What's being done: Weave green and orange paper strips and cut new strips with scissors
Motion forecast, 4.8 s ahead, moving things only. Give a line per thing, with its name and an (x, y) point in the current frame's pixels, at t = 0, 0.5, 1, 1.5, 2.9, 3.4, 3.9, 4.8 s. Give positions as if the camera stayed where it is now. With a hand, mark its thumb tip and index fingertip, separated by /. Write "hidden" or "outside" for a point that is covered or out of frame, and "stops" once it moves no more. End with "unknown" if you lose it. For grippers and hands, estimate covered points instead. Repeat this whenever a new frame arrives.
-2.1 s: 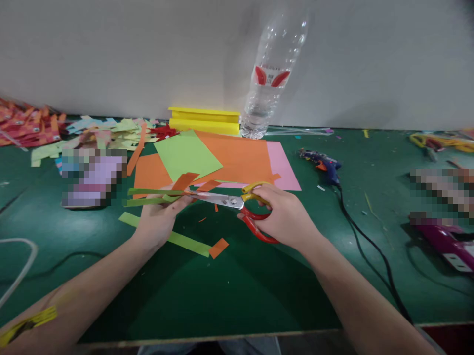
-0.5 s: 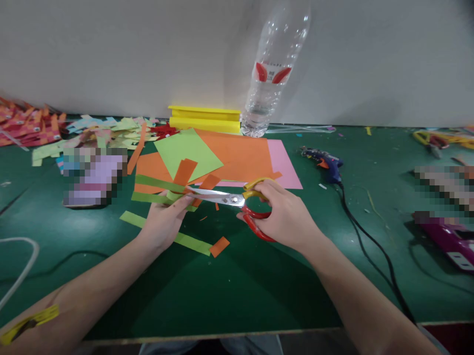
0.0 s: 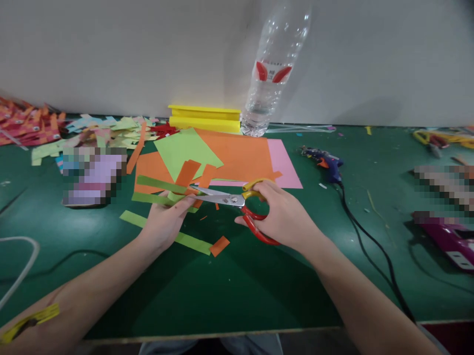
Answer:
scissors with red and yellow handles: (241, 201) (240, 204) (238, 206) (239, 206) (236, 207) stops
woven green and orange paper strips: (181, 192) (185, 196) (187, 196) (187, 196) (191, 199) stops
left hand: (193, 195)/(189, 192) (199, 201)/(192, 196) (201, 204)/(198, 198) (201, 203)/(198, 195) (206, 209)/(203, 204) (205, 207)/(200, 203) (204, 206)/(198, 203) (209, 208)/(206, 204)
right hand: (238, 218)/(247, 195) (235, 224)/(245, 198) (232, 228)/(245, 203) (234, 226)/(246, 204) (232, 230)/(241, 202) (231, 231)/(243, 203) (233, 226)/(240, 199) (231, 230)/(238, 201)

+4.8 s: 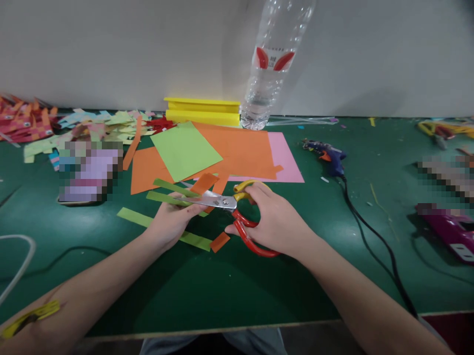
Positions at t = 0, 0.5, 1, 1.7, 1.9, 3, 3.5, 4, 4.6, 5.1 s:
scissors with red and yellow handles: (234, 204) (253, 183) (271, 168) (270, 168) (267, 170) (265, 172) (266, 171) (271, 157) (247, 183) (248, 183)
woven green and orange paper strips: (190, 196) (183, 186) (189, 190) (196, 194) (204, 200) (220, 212) (211, 203) (198, 190) (188, 185) (192, 188)
left hand: (208, 204)/(205, 200) (195, 189)/(194, 181) (200, 193)/(197, 182) (200, 196)/(197, 184) (209, 208)/(204, 194) (214, 212)/(217, 214) (205, 198)/(209, 202) (192, 189)/(196, 184) (181, 181)/(189, 178) (185, 185)/(191, 186)
right hand: (231, 226)/(238, 197) (237, 209)/(255, 176) (255, 185)/(269, 166) (268, 180)/(279, 165) (269, 181)/(279, 168) (267, 176)/(264, 174) (269, 185)/(275, 170) (274, 173)/(281, 162) (255, 195)/(259, 174) (256, 194)/(260, 174)

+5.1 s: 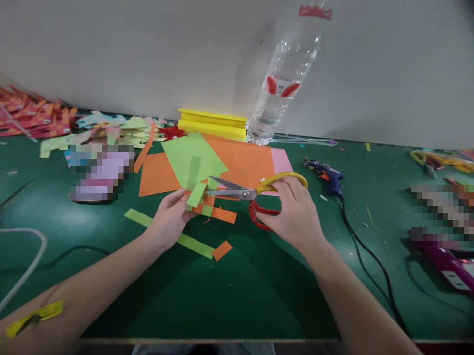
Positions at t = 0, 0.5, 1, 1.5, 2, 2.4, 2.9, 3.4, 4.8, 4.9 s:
scissors with red and yellow handles: (253, 195) (249, 195) (247, 199) (245, 203) (244, 207) (244, 205) (244, 202) (260, 190) (243, 208) (242, 208)
woven green and orange paper strips: (201, 195) (205, 198) (212, 203) (214, 206) (213, 207) (213, 206) (212, 205) (206, 196) (212, 206) (212, 207)
left hand: (195, 192)/(200, 193) (200, 194)/(206, 191) (208, 202)/(213, 195) (214, 211)/(218, 198) (213, 213)/(214, 208) (212, 211)/(215, 203) (210, 211)/(213, 202) (206, 199)/(206, 192) (210, 215)/(215, 211) (210, 215)/(214, 210)
right hand: (260, 206)/(265, 188) (258, 205)/(264, 188) (256, 210)/(261, 191) (252, 214)/(258, 194) (253, 217)/(256, 196) (251, 215)/(256, 194) (255, 211)/(257, 196) (263, 205)/(271, 185) (251, 221)/(254, 197) (251, 221)/(253, 197)

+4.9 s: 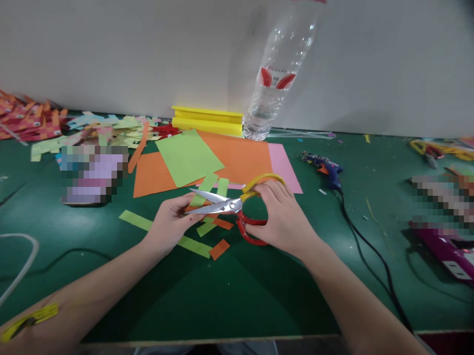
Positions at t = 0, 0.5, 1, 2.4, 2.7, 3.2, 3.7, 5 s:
woven green and orange paper strips: (207, 205) (207, 206) (207, 204) (206, 204) (208, 205) (207, 205) (210, 202) (203, 217)

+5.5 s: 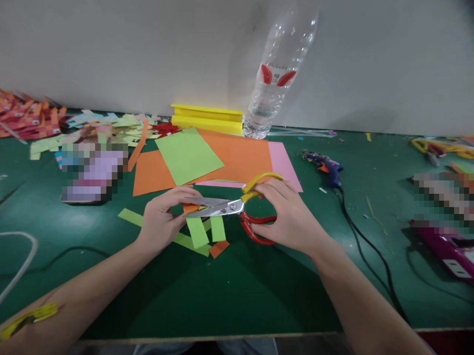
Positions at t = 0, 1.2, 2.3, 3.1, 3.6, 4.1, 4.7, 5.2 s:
scissors with red and yellow handles: (241, 206) (258, 205) (256, 208) (257, 205) (254, 209) stops
woven green and orange paper strips: (203, 214) (204, 222) (202, 225) (202, 222) (204, 225) (203, 223) (205, 225) (206, 227)
left hand: (198, 210)/(202, 208) (201, 217)/(203, 217) (207, 226)/(203, 222) (206, 222)/(203, 220) (208, 224)/(205, 222) (208, 224)/(204, 221) (208, 224)/(204, 221) (208, 225)/(202, 225)
right hand: (252, 217)/(249, 195) (272, 211)/(264, 196) (271, 212)/(261, 198) (270, 211)/(262, 196) (269, 213)/(260, 197) stops

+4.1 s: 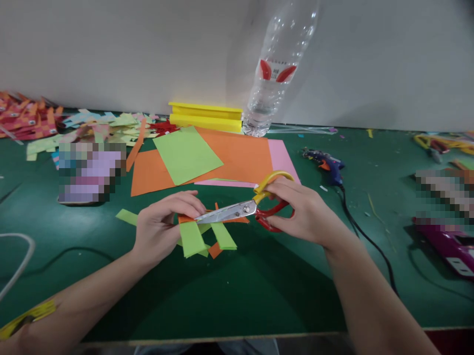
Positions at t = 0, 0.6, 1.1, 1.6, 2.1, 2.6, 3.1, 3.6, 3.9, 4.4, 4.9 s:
scissors with red and yellow handles: (253, 207) (252, 208) (251, 210) (252, 210) (253, 211) (252, 214) (251, 215) (247, 218) stops
woven green and orange paper strips: (201, 224) (202, 226) (203, 228) (206, 230) (207, 231) (208, 232) (209, 234) (210, 237) stops
left hand: (206, 225)/(201, 221) (205, 225)/(202, 221) (206, 226)/(200, 226) (208, 228)/(204, 227) (207, 229)/(204, 229) (209, 230)/(203, 231) (211, 229)/(205, 232) (212, 230)/(206, 234) (212, 233)/(207, 235) (213, 233)/(206, 236) (213, 238)/(209, 237)
right hand: (267, 211)/(259, 195) (268, 214)/(258, 196) (266, 215)/(258, 197) (266, 213)/(258, 197) (267, 217)/(260, 196) (264, 218)/(258, 197) (265, 220)/(257, 199) (261, 222)/(253, 202) stops

